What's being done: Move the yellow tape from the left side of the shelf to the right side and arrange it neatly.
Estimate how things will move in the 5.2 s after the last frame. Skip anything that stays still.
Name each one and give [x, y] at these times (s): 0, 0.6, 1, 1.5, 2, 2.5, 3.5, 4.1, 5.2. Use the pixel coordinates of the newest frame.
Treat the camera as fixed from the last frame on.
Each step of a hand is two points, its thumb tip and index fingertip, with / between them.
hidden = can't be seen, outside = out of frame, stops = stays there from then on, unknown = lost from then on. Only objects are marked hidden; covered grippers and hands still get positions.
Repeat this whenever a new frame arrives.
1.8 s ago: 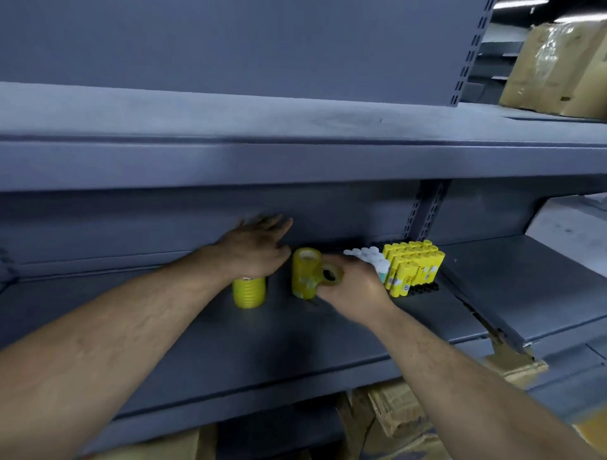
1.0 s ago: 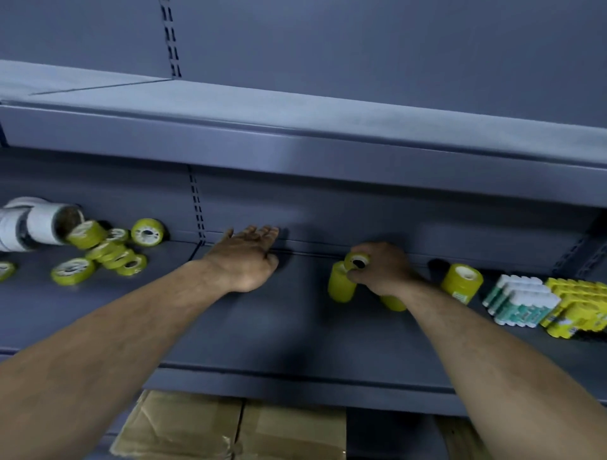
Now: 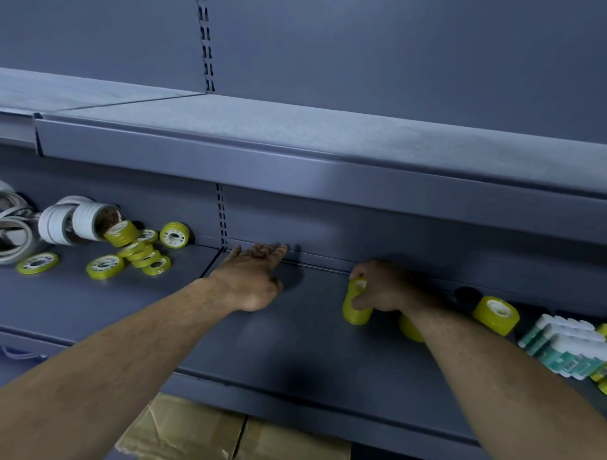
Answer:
thin yellow tape roll: [157, 267] [157, 267] [157, 267] [157, 267] [157, 267] [157, 267] [161, 267] [157, 262] [145, 251]
left hand: [278, 279]/[285, 241] [268, 290]/[273, 246] [263, 296]/[267, 249] [254, 299]/[254, 250] [198, 314]/[199, 265] [25, 303]/[41, 256] [103, 278]/[112, 255] [100, 276]/[113, 253] [80, 279]/[89, 253]
right hand: [356, 305]/[350, 278] [356, 309]/[352, 284] [356, 307]/[345, 288] [362, 318]/[344, 282] [267, 305]/[271, 270] [138, 293]/[158, 267] [150, 278]/[162, 271] [147, 275]/[153, 264] [124, 263]/[142, 244]

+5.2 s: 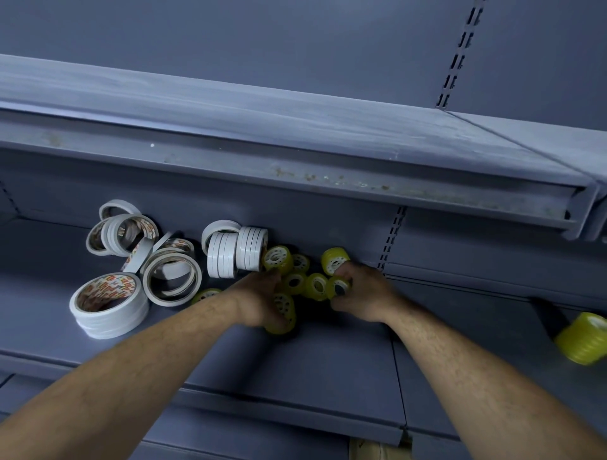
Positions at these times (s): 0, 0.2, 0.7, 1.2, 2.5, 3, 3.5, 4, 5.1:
thin yellow tape roll: [339, 287] [338, 288] [340, 283] [434, 325] outside [594, 314] [587, 317] [588, 320] [599, 320]
thin yellow tape roll with white core: hidden hidden [304, 271] [376, 305] [575, 302] [547, 298] [546, 297] [553, 299] [592, 288]
left hand: [286, 326]/[281, 292] [286, 325]/[279, 292] [301, 293]/[317, 260] [376, 317]/[391, 285] outside/[585, 293] [587, 322]/[565, 292] [574, 315]/[565, 287] [581, 315]/[573, 286] outside/[600, 273]
right hand: [330, 305]/[331, 279] [329, 306]/[333, 284] [338, 295]/[330, 264] [433, 331]/[425, 299] outside outside/[578, 298] [600, 345]/[566, 305] [603, 346]/[572, 320] outside/[588, 287]

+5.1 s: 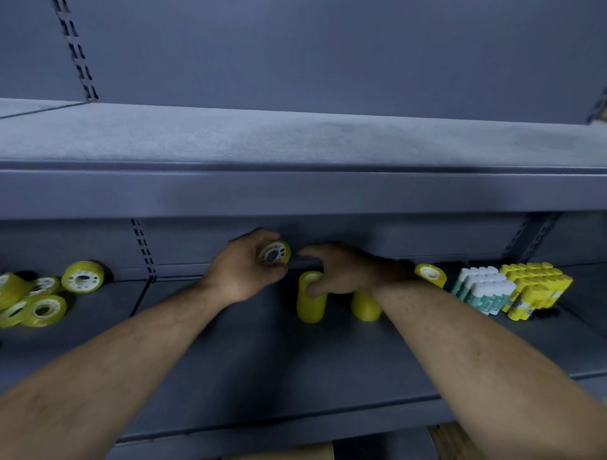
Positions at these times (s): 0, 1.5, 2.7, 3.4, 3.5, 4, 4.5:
thin yellow tape roll with white core: [275, 253] hidden hidden hidden [372, 281] stops
left hand: [290, 270]/[282, 238] [379, 296]/[393, 283] [387, 292]/[392, 283] [393, 276]/[385, 246] [369, 261]/[363, 233] [184, 297]/[173, 265] outside
right hand: [307, 292]/[299, 252] [439, 288]/[417, 272] [438, 292]/[418, 279] [414, 275]/[395, 267] [391, 268]/[378, 258] [225, 300]/[221, 274] outside

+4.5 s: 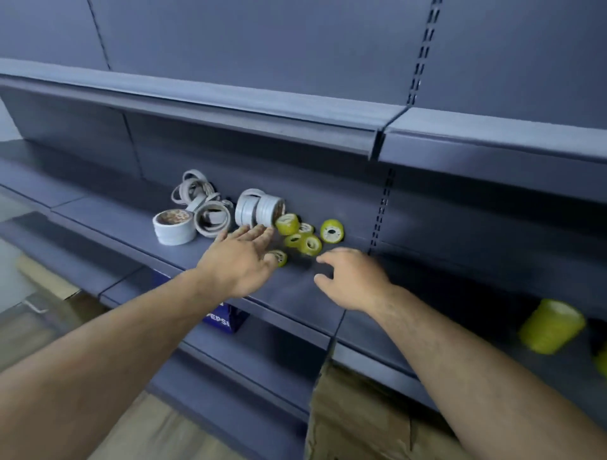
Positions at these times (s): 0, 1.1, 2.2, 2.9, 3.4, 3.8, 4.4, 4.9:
yellow tape roll with spoked hub: [277, 258] [277, 258] [272, 257] [272, 254] [274, 244] [294, 242] [391, 292] [590, 377]
yellow tape roll with spoked hub: [232, 240] [232, 240] hidden [241, 239] [246, 232] [265, 233] [355, 273] [514, 322]
left hand: [271, 251]/[271, 223] [197, 198]/[200, 191] [231, 246]/[234, 240] [240, 250]/[244, 226] [244, 244]/[251, 217] [265, 245]/[272, 221] [348, 285]/[363, 263] [517, 339]/[530, 313]
right hand: [315, 273]/[316, 256] [267, 220]/[274, 222] [259, 266]/[274, 252] [259, 264]/[279, 243] [261, 253]/[278, 232] [279, 250]/[299, 231] [366, 299]/[393, 278] [557, 379]/[600, 358]

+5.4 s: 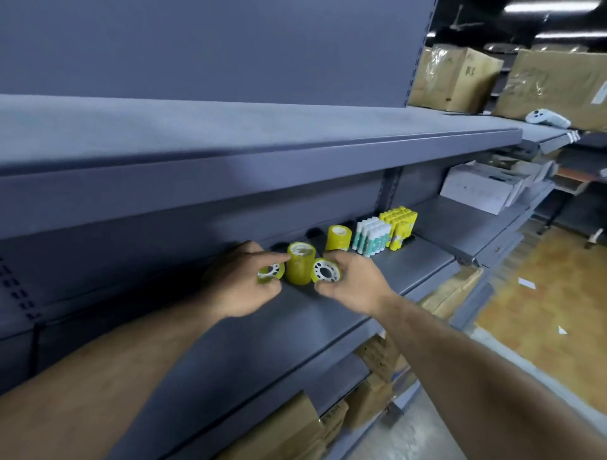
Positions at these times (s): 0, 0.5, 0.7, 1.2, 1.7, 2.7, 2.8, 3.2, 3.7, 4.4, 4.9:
yellow tape roll with spoked hub: [325, 271] [303, 241] [299, 245] [297, 247] [297, 246] [310, 245] hidden hidden hidden hidden hidden
yellow tape roll with spoked hub: [270, 272] [263, 253] [264, 259] [265, 259] [262, 260] [312, 238] [324, 235] [325, 235] hidden hidden hidden
left hand: [274, 280]/[286, 253] [271, 257]/[260, 243] [266, 267]/[258, 249] [267, 270]/[259, 248] [266, 268]/[257, 248] [311, 250]/[301, 224] [321, 248]/[313, 238] [319, 249]/[313, 241] [316, 249]/[310, 238] [317, 256]/[316, 243] [315, 256]/[317, 244]
right hand: [317, 285]/[322, 258] [305, 254]/[300, 241] [301, 258]/[296, 245] [298, 259]/[296, 247] [295, 261]/[287, 241] [317, 250]/[312, 234] [333, 240]/[324, 233] [357, 241]/[348, 234] stops

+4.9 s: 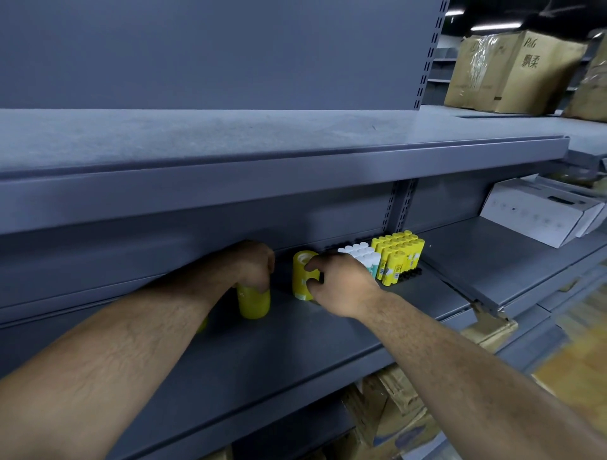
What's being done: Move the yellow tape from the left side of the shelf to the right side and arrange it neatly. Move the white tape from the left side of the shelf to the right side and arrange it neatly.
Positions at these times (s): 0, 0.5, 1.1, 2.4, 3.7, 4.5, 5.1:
left hand: [262, 288]/[272, 273] [261, 288]/[272, 275] [267, 287]/[274, 263] [89, 314]/[80, 272] unknown
right hand: [310, 278]/[305, 264] [309, 277]/[304, 265] [307, 279]/[301, 268] [144, 291]/[155, 258] outside outside outside

